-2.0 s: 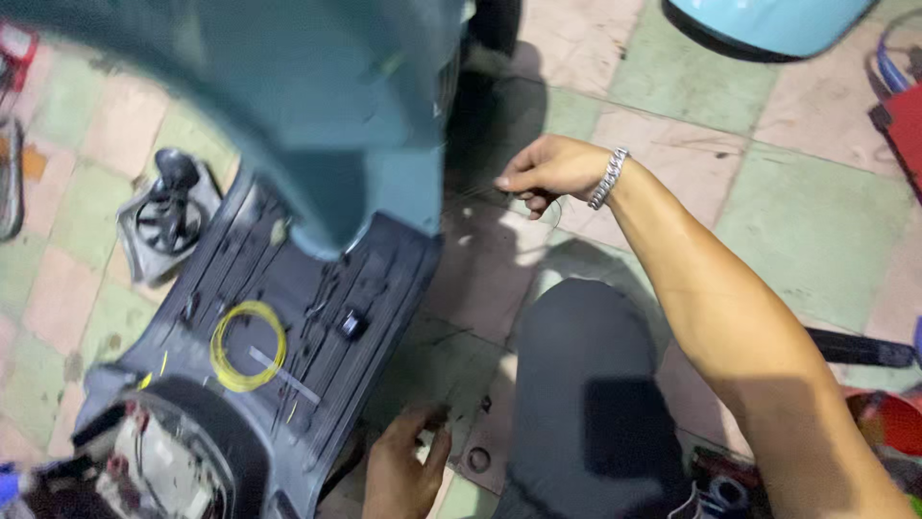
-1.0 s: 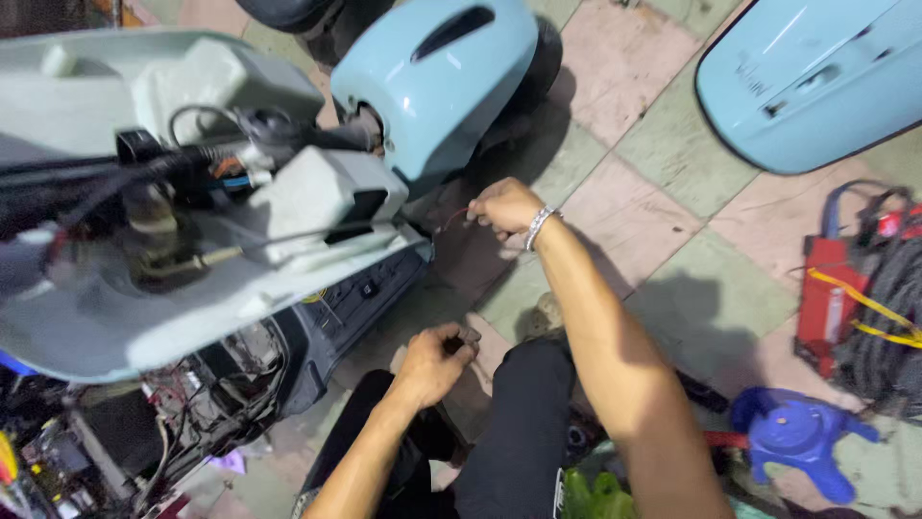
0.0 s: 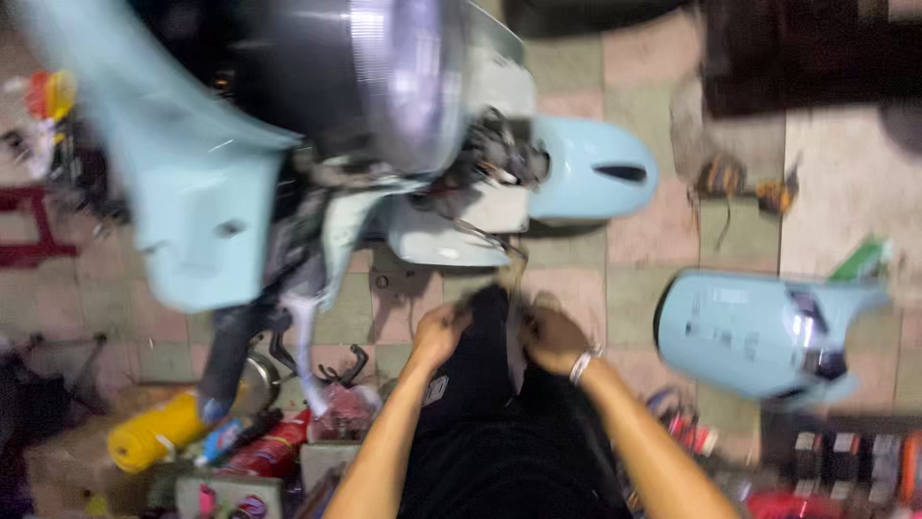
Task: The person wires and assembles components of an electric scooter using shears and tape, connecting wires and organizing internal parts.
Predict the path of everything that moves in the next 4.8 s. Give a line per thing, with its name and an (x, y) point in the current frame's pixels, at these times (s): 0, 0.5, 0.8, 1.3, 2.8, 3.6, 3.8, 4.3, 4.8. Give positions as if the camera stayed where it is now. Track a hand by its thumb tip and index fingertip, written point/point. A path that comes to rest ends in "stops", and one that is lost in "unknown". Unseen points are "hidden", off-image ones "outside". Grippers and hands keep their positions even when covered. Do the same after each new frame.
wires with pale green connector: hidden hidden hidden hidden hidden (167, 71) (148, 63) (108, 65) (105, 72)
wires with red connector: hidden hidden hidden hidden hidden (158, 62) (138, 59) (115, 66) (119, 72)
left hand: (467, 317)/(466, 310) (365, 362)/(364, 355) (285, 349)/(287, 341) (129, 330)/(136, 319) outside (152, 54)/(150, 52) (114, 64)/(113, 63) (70, 72)/(73, 74) outside
right hand: (519, 330)/(520, 315) (408, 367)/(413, 344) (336, 354)/(350, 338) (130, 307)/(151, 292) outside (119, 90)/(127, 90) (102, 89)/(107, 87) (90, 79)/(97, 76) (69, 77)/(65, 79)

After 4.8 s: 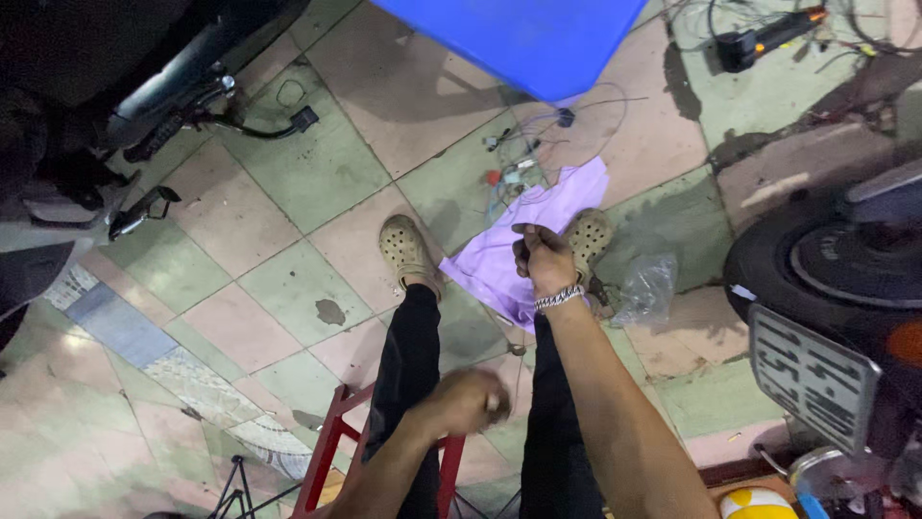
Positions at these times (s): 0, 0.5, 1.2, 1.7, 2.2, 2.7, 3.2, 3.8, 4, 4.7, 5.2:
thin reddish-brown wire: hidden hidden hidden hidden hidden hidden hidden hidden hidden (575, 232) (552, 235)
wires with red connector: (493, 177) (493, 177) (493, 177) (493, 177) (493, 177) (493, 177) (493, 177) hidden hidden hidden (456, 148)
black throttle grip with wires: outside outside outside outside outside outside outside (813, 25) (823, 56) (823, 56) hidden
black grip with orange rings: (771, 36) (771, 36) (771, 36) (771, 36) (771, 36) (771, 36) (771, 36) (774, 56) (765, 54) stops
left hand: (504, 419)/(505, 413) (410, 375)/(410, 372) (461, 263)/(467, 270) (387, 180)/(398, 184) (498, 239)/(507, 241) (613, 134)/(619, 139) outside outside (756, 164)/(742, 148) (448, 146)/(443, 144) (447, 166)/(441, 170)
right hand: (527, 226)/(513, 231) (701, 225)/(685, 228) (478, 370)/(471, 371) (536, 354)/(529, 363) (514, 316)/(516, 299) (637, 256)/(627, 258) (666, 219)/(656, 222) (630, 228)/(622, 228) (620, 240)/(612, 239) (558, 269)/(549, 271) (537, 269)/(529, 272)

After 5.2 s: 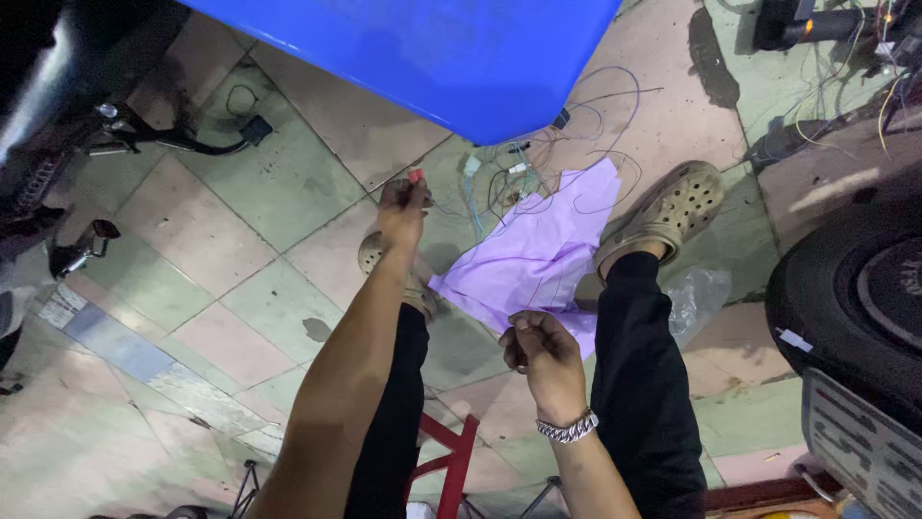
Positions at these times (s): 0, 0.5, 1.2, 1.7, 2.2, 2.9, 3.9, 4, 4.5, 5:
blue and brown wires with white connector: (517, 169) (517, 169) (523, 168) (545, 168) (550, 162) (545, 193) (507, 214) (436, 279) (471, 275) (493, 328)
wires with red connector: (415, 176) (434, 156) stops
left hand: (421, 185)/(416, 189) (471, 181)/(464, 174) (497, 362)/(495, 348) (449, 448)/(436, 435) (442, 432)/(440, 425) (471, 224)/(481, 232) (406, 291)/(415, 289) (399, 291)/(406, 289) (285, 268)/(296, 265) (448, 394)/(455, 387)
right hand: (521, 324)/(511, 326) (523, 323)/(512, 327) (538, 300)/(526, 300) (608, 291)/(595, 291) (797, 307)/(782, 301) (507, 419)/(507, 422) (557, 301)/(554, 300) (586, 296)/(585, 289) (626, 286)/(624, 290) (534, 308)/(520, 307)

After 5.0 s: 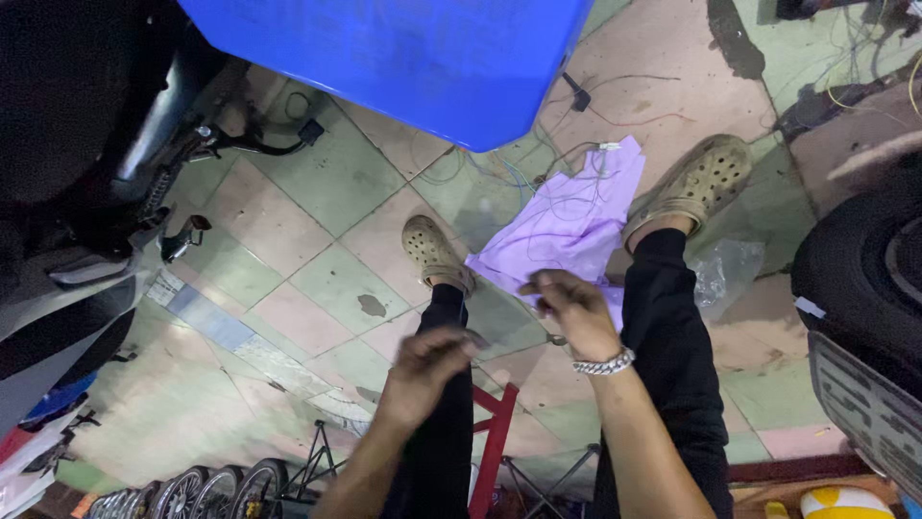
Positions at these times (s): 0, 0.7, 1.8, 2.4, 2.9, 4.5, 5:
blue and brown wires with white connector: (511, 296) (542, 252) (534, 276) (614, 314) outside hidden outside
left hand: (472, 349)/(479, 345) (533, 258)/(535, 242) (530, 284)/(522, 261) (526, 377)/(525, 345) outside outside outside
right hand: (549, 277)/(537, 278) (523, 289)/(520, 314) (555, 275)/(550, 289) (647, 310)/(643, 304) outside outside outside

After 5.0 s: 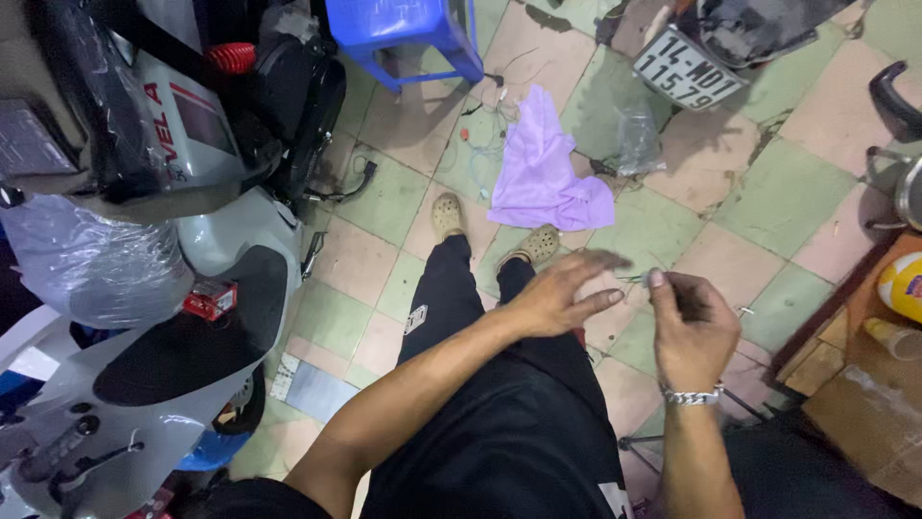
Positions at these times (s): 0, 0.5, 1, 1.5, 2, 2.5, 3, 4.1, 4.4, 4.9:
blue and brown wires with white connector: (641, 280) (539, 222) (495, 214) (501, 224) (518, 224) (727, 284) (590, 288) (455, 196) (558, 96) (597, 3)
left hand: (611, 298)/(617, 261) (509, 241)/(521, 246) (462, 230)/(477, 234) (468, 243)/(469, 245) (472, 238)/(470, 251) (417, 223)/(418, 235) (381, 220)/(381, 224) (450, 166)/(449, 167) (464, 49)/(462, 66) outside
right hand: (660, 275)/(664, 280) (551, 233)/(545, 232) (498, 223)/(496, 218) (494, 232)/(503, 225) (512, 232)/(529, 217) (744, 285)/(761, 286) unknown

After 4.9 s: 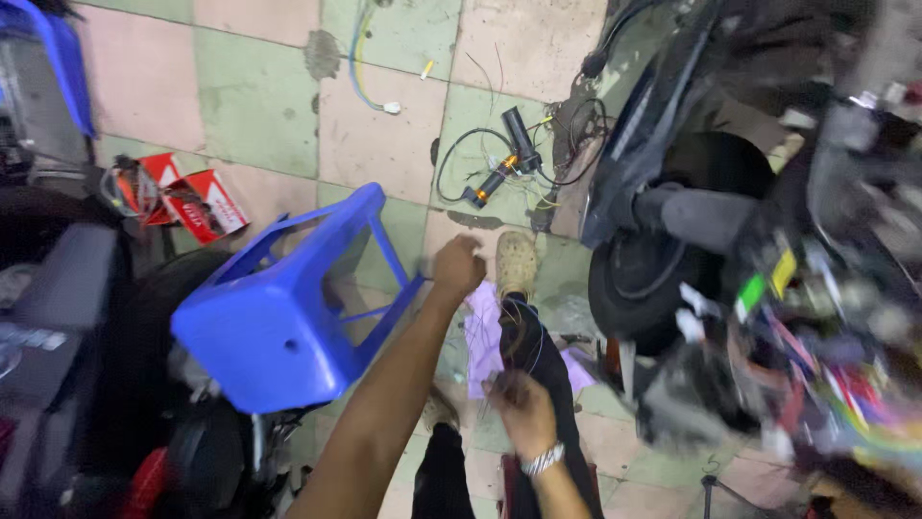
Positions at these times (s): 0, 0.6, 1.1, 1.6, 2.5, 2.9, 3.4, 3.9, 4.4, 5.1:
blue and brown wires with white connector: (511, 353) hidden hidden (539, 416) outside hidden hidden hidden hidden hidden
black throttle grip with wires: (519, 137) (519, 137) (519, 153) (465, 285) outside outside outside hidden outside outside
left hand: (474, 261)/(477, 248) (533, 192)/(528, 180) (522, 196)/(519, 196) (475, 353)/(476, 346) outside outside unknown
right hand: (485, 392)/(494, 395) (478, 404)/(483, 397) (484, 381)/(491, 383) (544, 450)/(541, 440) outside outside outside unknown

